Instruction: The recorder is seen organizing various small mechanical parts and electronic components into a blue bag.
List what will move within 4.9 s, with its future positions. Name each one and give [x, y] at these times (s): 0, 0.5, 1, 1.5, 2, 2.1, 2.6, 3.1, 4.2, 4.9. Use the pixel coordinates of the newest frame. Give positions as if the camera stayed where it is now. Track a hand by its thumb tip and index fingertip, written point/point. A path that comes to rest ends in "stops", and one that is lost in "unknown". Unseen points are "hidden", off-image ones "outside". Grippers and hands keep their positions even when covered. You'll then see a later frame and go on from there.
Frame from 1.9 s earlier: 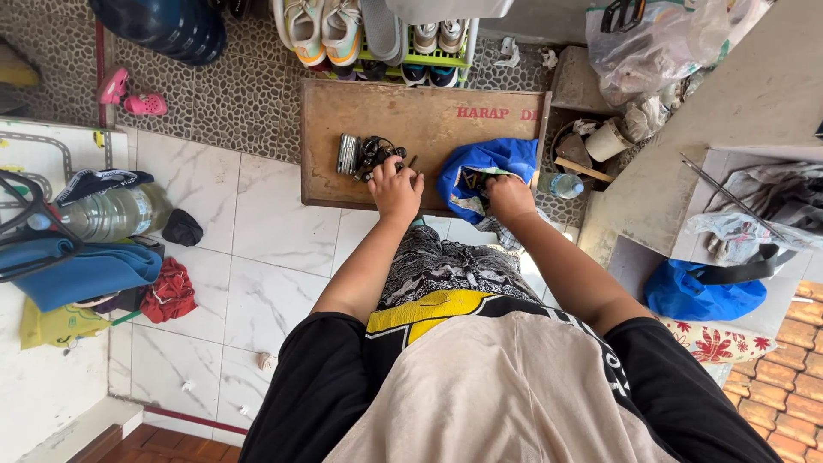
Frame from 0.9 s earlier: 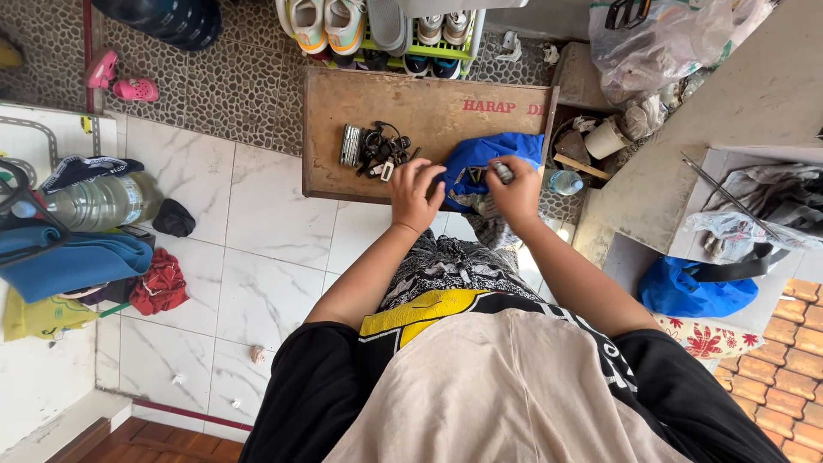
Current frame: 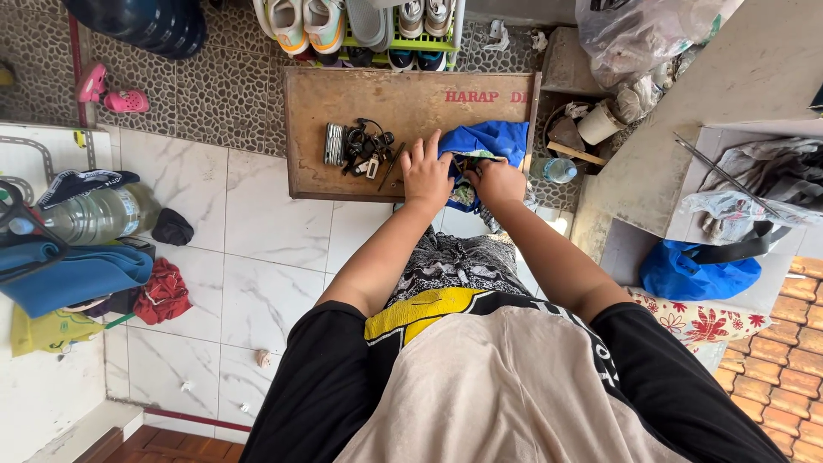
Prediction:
blue fabric bag: [484, 152] [491, 154] [492, 153] [480, 154] [483, 154] [484, 155] [493, 156] [495, 149] [496, 151] [508, 153]
checkered cloth: [494, 216] [493, 216] [494, 218] [512, 200] [480, 213] [484, 217] [497, 216] [495, 215] [506, 205] [518, 187]
left hand: [450, 181]/[448, 159] [468, 174]/[464, 176] [473, 175]/[469, 175] [397, 168]/[394, 165] [439, 173]/[439, 165] [471, 187]/[472, 186] [462, 150]/[476, 136] [470, 144]/[481, 127] [478, 163]/[473, 157] [486, 159]/[479, 155]
right hand: [467, 174]/[480, 172] [489, 182]/[494, 168] [485, 175]/[495, 173] [421, 194]/[423, 185] [471, 184]/[468, 171] [492, 185]/[491, 173] [509, 174]/[511, 158] [506, 162]/[510, 163] [501, 156]/[508, 150] [561, 133]/[550, 136]

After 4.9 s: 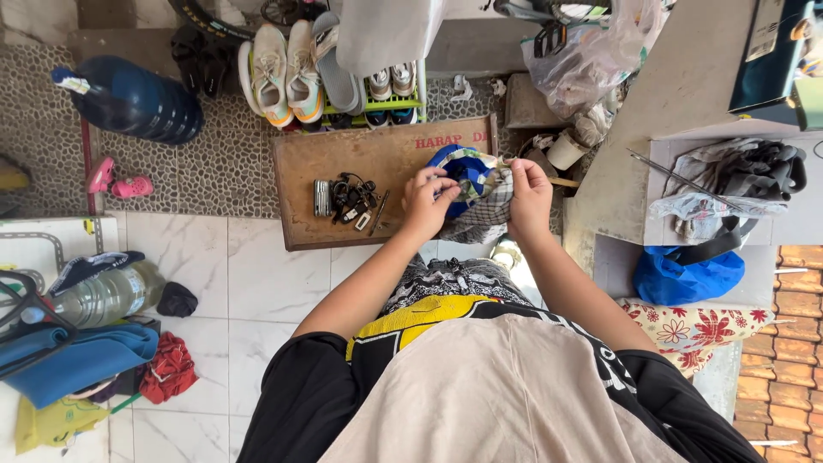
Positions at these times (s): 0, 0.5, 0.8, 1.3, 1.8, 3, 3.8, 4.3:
blue fabric bag: [460, 174] [499, 269] stops
checkered cloth: [486, 212] [496, 220] [492, 213] [476, 212] [474, 225] [478, 216] stops
small dark metal ring part: [450, 185] [474, 178] [482, 172] [474, 185] [479, 188] [473, 188] [479, 182] [470, 184]
left hand: [457, 192]/[451, 190] [466, 179]/[466, 175] [480, 186]/[483, 180] [473, 188]/[474, 180] [474, 195]/[469, 172] [482, 200]/[481, 186] [492, 192]/[489, 187] [484, 196]/[484, 186]
right hand: [516, 162]/[507, 166] [519, 180]/[525, 167] [521, 174]/[526, 166] [485, 191]/[496, 164] [495, 185]/[494, 176] [496, 191]/[517, 177] [507, 184]/[506, 183] [499, 199]/[495, 179]

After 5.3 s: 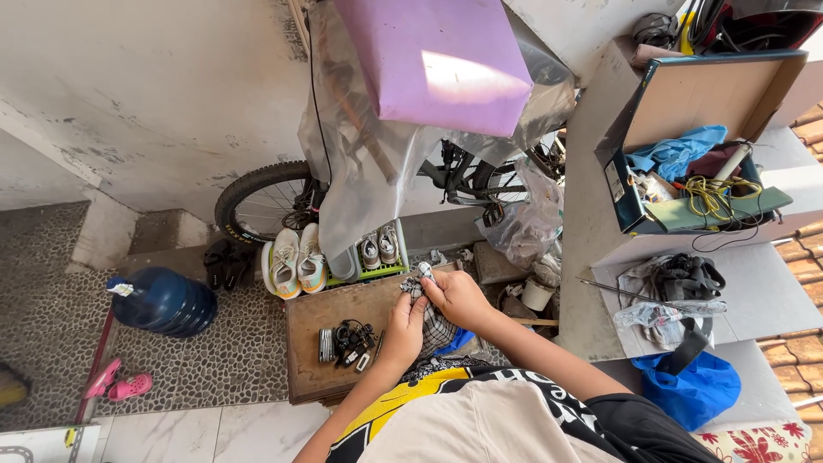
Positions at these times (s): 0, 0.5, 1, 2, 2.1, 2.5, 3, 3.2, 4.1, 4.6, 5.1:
checkered cloth: [431, 315] [427, 308] [434, 311] [418, 309] [417, 309] [414, 303] [389, 308] [380, 318] [303, 400] [280, 459] [282, 452]
small dark metal ring part: [413, 289] [412, 282] [417, 286] [404, 285] [401, 286] [396, 278] [364, 287] [356, 298] [272, 392] [243, 457] [247, 445]
left hand: [423, 297]/[423, 302] [415, 290]/[423, 294] [428, 294]/[428, 298] [407, 294]/[410, 300] [407, 293]/[410, 300] [401, 286]/[406, 296] [371, 297]/[371, 300] [359, 310]/[364, 311] [283, 402]/[273, 399] outside outside/[249, 460]
right hand: [423, 283]/[429, 290] [426, 296]/[419, 280] [431, 282]/[425, 291] [412, 286]/[410, 286] [411, 285]/[410, 287] [413, 280]/[416, 287] [386, 287]/[390, 284] [376, 293]/[377, 289] [295, 386]/[293, 380] [267, 446]/[267, 439] [276, 435]/[277, 424]

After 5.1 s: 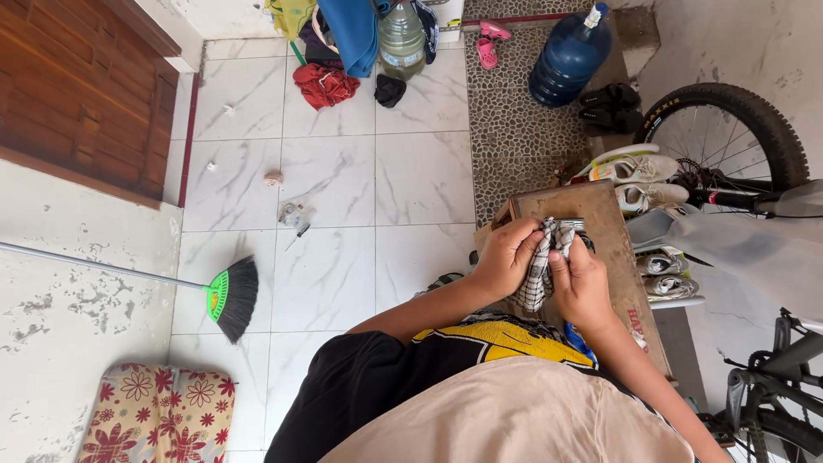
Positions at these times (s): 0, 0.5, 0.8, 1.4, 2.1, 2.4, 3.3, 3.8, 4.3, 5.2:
checkered cloth: [541, 264] [562, 268] [586, 271] [619, 286] [635, 313] [630, 320] [605, 318] [596, 296] [634, 325] [672, 353]
small dark metal ring part: [548, 229] [570, 238] [592, 241] [636, 256] [664, 282] [659, 286] [626, 279] [615, 254] [656, 291] [699, 316]
left hand: [543, 232]/[539, 236] [569, 254]/[566, 243] [590, 259]/[594, 241] [632, 260]/[631, 254] [658, 287]/[653, 282] [662, 294]/[654, 293] [630, 292]/[622, 288] [612, 255]/[604, 270] [666, 308]/[668, 302] [703, 315]/[699, 327]
right hand: [551, 252]/[559, 251] [582, 251]/[590, 257] [613, 245]/[610, 246] [634, 276]/[647, 270] [666, 301]/[672, 288] [666, 303]/[661, 295] [637, 290]/[628, 282] [623, 274]/[611, 269] [665, 302]/[656, 292] [707, 353]/[724, 332]

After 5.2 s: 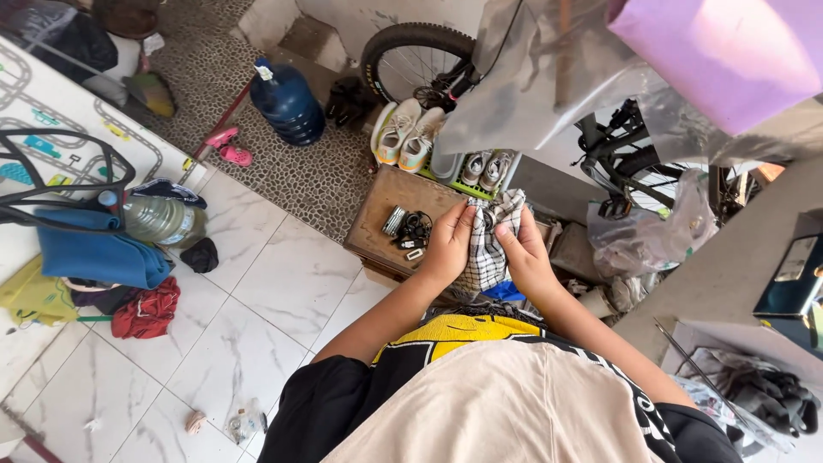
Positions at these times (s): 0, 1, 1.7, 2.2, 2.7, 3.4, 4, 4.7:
checkered cloth: [489, 244] [488, 234] [488, 246] [486, 252] [493, 245] [490, 253] [471, 242] [477, 245]
small dark metal ring part: [475, 208] [475, 206] [476, 224] [482, 215] [476, 221] [478, 224] [462, 220] [472, 226]
left hand: [472, 207]/[484, 213] [480, 217]/[484, 200] [487, 232]/[493, 223] [486, 223]/[493, 221] [476, 223]/[484, 216] [488, 233]/[487, 222] [465, 224]/[466, 213] [470, 230]/[469, 225]
right hand: [500, 224]/[496, 200] [493, 232]/[506, 210] [492, 246]/[492, 218] [506, 235]/[500, 211] [516, 217]/[517, 219] [505, 223]/[505, 228] [471, 233]/[478, 212] [476, 232]/[489, 222]

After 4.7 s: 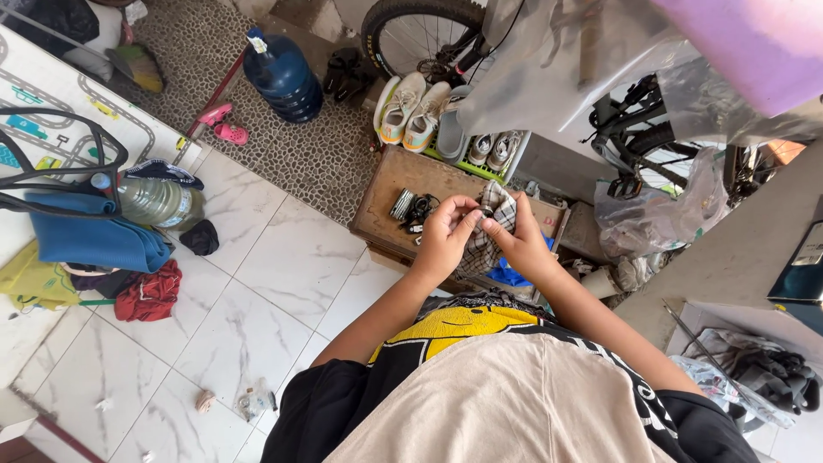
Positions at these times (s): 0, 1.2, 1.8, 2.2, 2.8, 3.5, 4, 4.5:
checkered cloth: [486, 231] [655, 245] hidden hidden hidden hidden hidden hidden
small dark metal ring part: [481, 211] [435, 228] hidden hidden hidden hidden hidden hidden
crumpled whitish plastic wrapper: hidden [522, 255] [574, 302] [571, 317] [566, 303] [562, 291] stops
left hand: [479, 215]/[477, 211] [445, 240]/[434, 229] [495, 273]/[502, 245] [492, 273]/[505, 248] [514, 266]/[526, 239] [515, 278]/[523, 236] [511, 278]/[520, 236] [507, 277]/[515, 242]
right hand: [485, 218]/[499, 207] [727, 255]/[773, 239] [514, 273]/[513, 265] [517, 288]/[531, 302] [534, 287]/[528, 286] [526, 269]/[531, 271] stops

